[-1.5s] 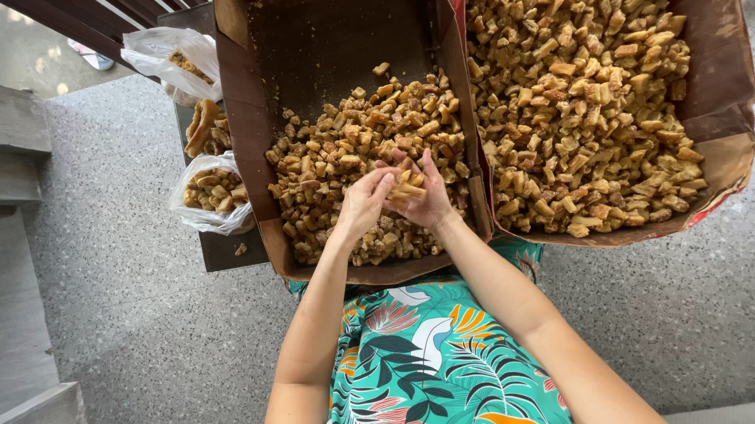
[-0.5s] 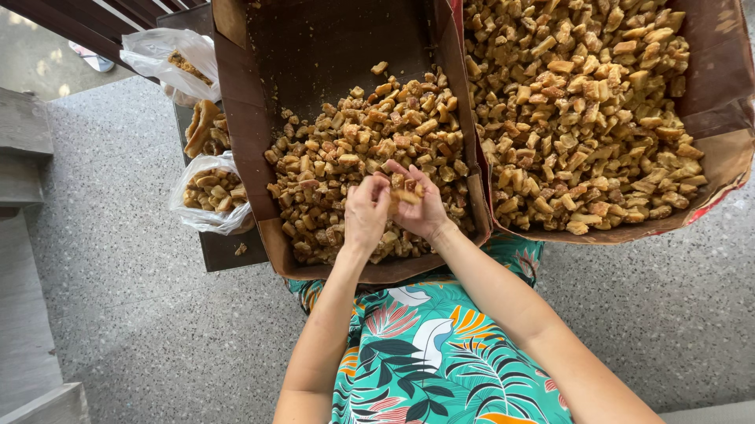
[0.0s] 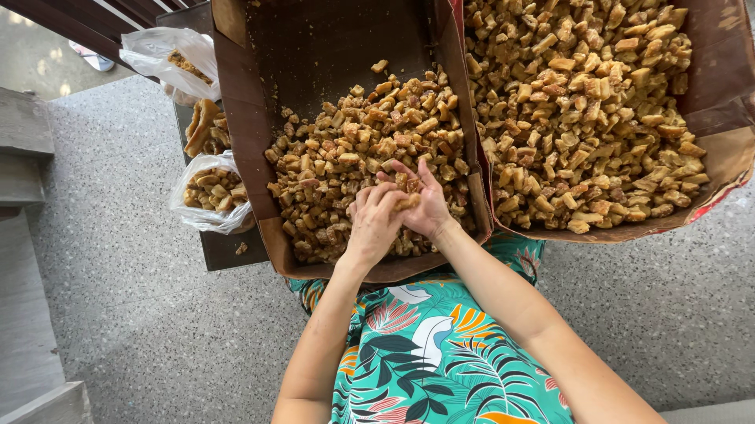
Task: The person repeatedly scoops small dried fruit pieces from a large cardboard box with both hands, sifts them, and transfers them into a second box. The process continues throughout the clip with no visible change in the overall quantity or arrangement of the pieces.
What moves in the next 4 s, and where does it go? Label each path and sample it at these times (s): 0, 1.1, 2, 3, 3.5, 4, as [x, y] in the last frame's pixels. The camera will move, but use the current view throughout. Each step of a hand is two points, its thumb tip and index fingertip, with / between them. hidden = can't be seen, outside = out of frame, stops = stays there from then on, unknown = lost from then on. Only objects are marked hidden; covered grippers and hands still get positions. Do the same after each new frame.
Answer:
handful of dried fruit pieces: [408, 193] [406, 194] [413, 195] [402, 189] [412, 184] [402, 178]
left hand: [404, 216]/[404, 195] [391, 203]/[390, 182] [337, 207]/[337, 188] [368, 179]/[370, 166] [405, 197]/[399, 183] [419, 215]/[409, 203]
right hand: [427, 158]/[392, 164] [422, 167]/[393, 163] [445, 163]/[405, 168] [425, 161]/[395, 157] stops

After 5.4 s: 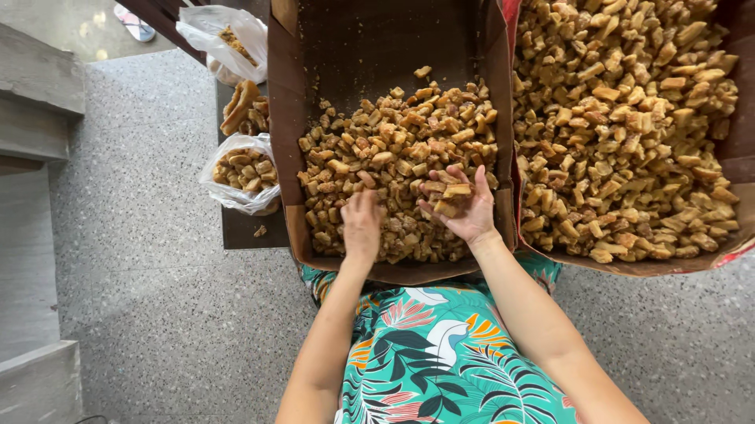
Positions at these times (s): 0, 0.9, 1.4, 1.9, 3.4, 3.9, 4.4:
handful of dried fruit pieces: [449, 193] [423, 205] [428, 202] [440, 197] hidden hidden hidden
handful of dried fruit pieces: hidden hidden hidden hidden hidden [447, 171] [450, 187]
left hand: [375, 208]/[373, 188] [413, 175]/[410, 176] [403, 180]/[404, 170] [437, 187]/[442, 171] [383, 192]/[380, 179] [427, 186]/[431, 163] [388, 191]/[389, 184]
right hand: [483, 168]/[452, 170] [430, 188]/[415, 184] [439, 183]/[417, 184] [463, 167]/[431, 170] [417, 180]/[430, 143] [448, 185]/[452, 157] [477, 161]/[451, 146]

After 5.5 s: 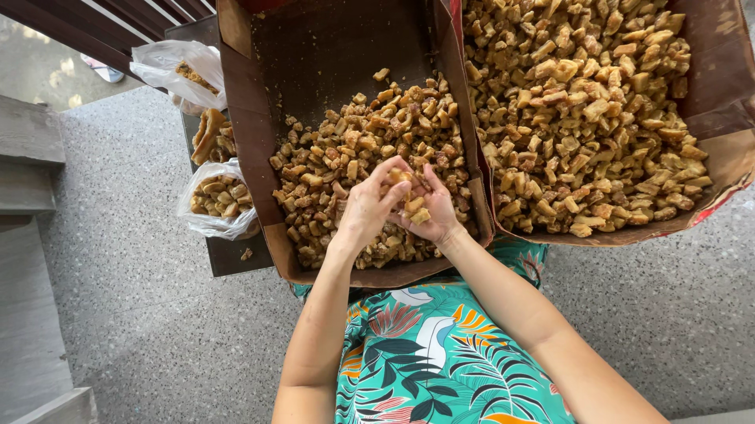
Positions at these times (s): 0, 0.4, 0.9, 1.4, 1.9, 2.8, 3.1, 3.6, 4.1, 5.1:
handful of dried fruit pieces: [413, 200] [413, 193] [415, 192] [410, 203] [404, 200] [415, 198] [422, 192] [598, 105] hidden hidden
left hand: [407, 187]/[402, 158] [408, 204]/[404, 190] [378, 197]/[389, 195] [379, 193]/[384, 191] [379, 189]/[374, 187] [397, 172]/[407, 155] [366, 172]/[372, 158] [360, 174]/[342, 152] [383, 210]/[369, 197] [324, 186]/[342, 184]
right hand: [429, 167]/[400, 168] [429, 166]/[404, 155] [431, 165]/[411, 157] [394, 197]/[384, 186] [400, 188]/[391, 180] [433, 165]/[401, 170] [442, 162]/[414, 160] [617, 67]/[615, 54] [440, 153]/[433, 148] [426, 162]/[390, 162]

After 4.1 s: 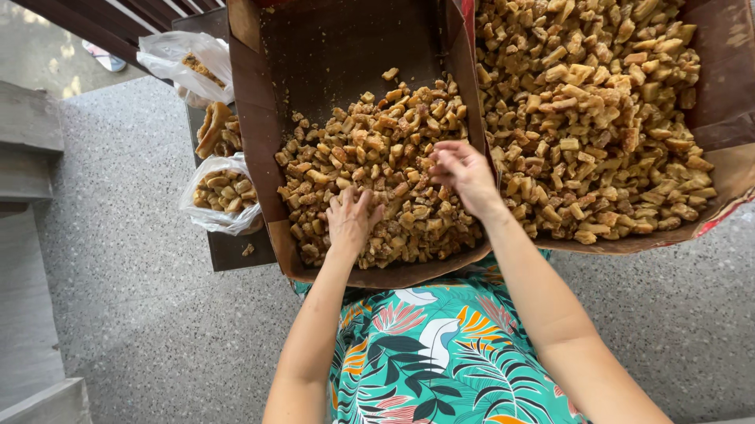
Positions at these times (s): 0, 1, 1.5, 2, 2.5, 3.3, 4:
handful of dried fruit pieces: hidden [402, 195] [404, 202] [407, 207] [416, 190] [405, 193] [411, 193]
left hand: [382, 210]/[368, 197] [323, 185]/[341, 183] [379, 177]/[386, 161] [388, 185]/[392, 177] [424, 213]/[419, 193] [415, 214]/[408, 191] [404, 204]/[398, 197]
right hand: [440, 153]/[434, 148] [426, 161]/[390, 162] [428, 164]/[386, 166] [429, 167]/[383, 173] [435, 160]/[404, 159] [411, 172]/[396, 170] [420, 166]/[410, 163]

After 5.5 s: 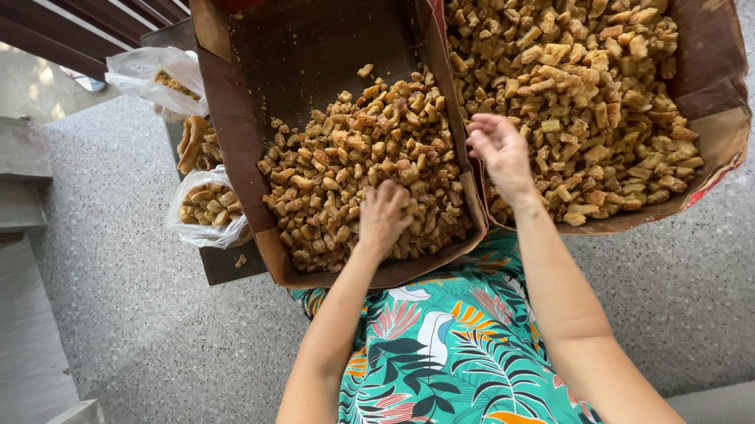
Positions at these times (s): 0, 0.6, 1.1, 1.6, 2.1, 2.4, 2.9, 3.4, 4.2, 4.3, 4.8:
handful of dried fruit pieces: hidden hidden hidden hidden hidden [396, 191] [392, 207] [403, 205] [416, 199] stops
pale yellow dried fruit piece: hidden [389, 197] [396, 195] [396, 198] [380, 197] [379, 196] [382, 182] [361, 187] [260, 214] [225, 221] hidden
left hand: [410, 215]/[405, 194] [374, 203]/[371, 190] [383, 205]/[380, 193] [403, 208]/[383, 196] [383, 205]/[374, 191] [375, 203]/[375, 190] [377, 187]/[378, 179] [352, 191]/[354, 174] [260, 219]/[258, 213] [226, 223]/[216, 221] [282, 201]/[282, 192]
right hand: [475, 135]/[474, 121] [391, 173]/[369, 180] [406, 166]/[373, 171] [408, 166]/[383, 165] [388, 194]/[378, 190] [401, 177]/[385, 178] [405, 172]/[376, 185] [415, 172]/[381, 174] [426, 171]/[402, 176] [428, 171]/[406, 180] [417, 181]/[399, 168]

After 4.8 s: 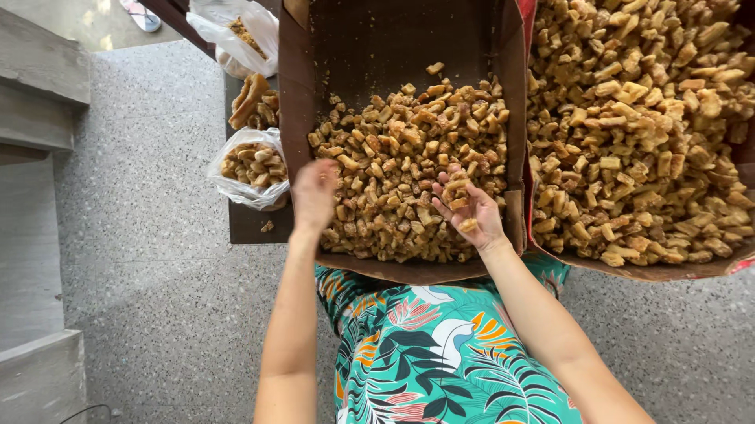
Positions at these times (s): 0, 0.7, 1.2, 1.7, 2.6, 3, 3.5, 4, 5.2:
handful of dried fruit pieces: [459, 198] [458, 198] [457, 197] [460, 205] [472, 195] [464, 196] [465, 199] [511, 181] hidden
left hand: [331, 173]/[332, 165] [405, 225]/[400, 192] [401, 200]/[398, 185] [460, 197]/[482, 158] [401, 207]/[404, 181] [470, 223]/[461, 178] [409, 193]/[417, 173] [409, 242]/[384, 197] [433, 218]/[419, 191]
right hand: [470, 182]/[454, 166] [473, 183]/[459, 162] [491, 174]/[457, 161] [486, 172]/[445, 172] [504, 171]/[475, 160] [492, 172]/[455, 163] [499, 172]/[466, 163] [550, 154]/[514, 153] [450, 179]/[432, 178]

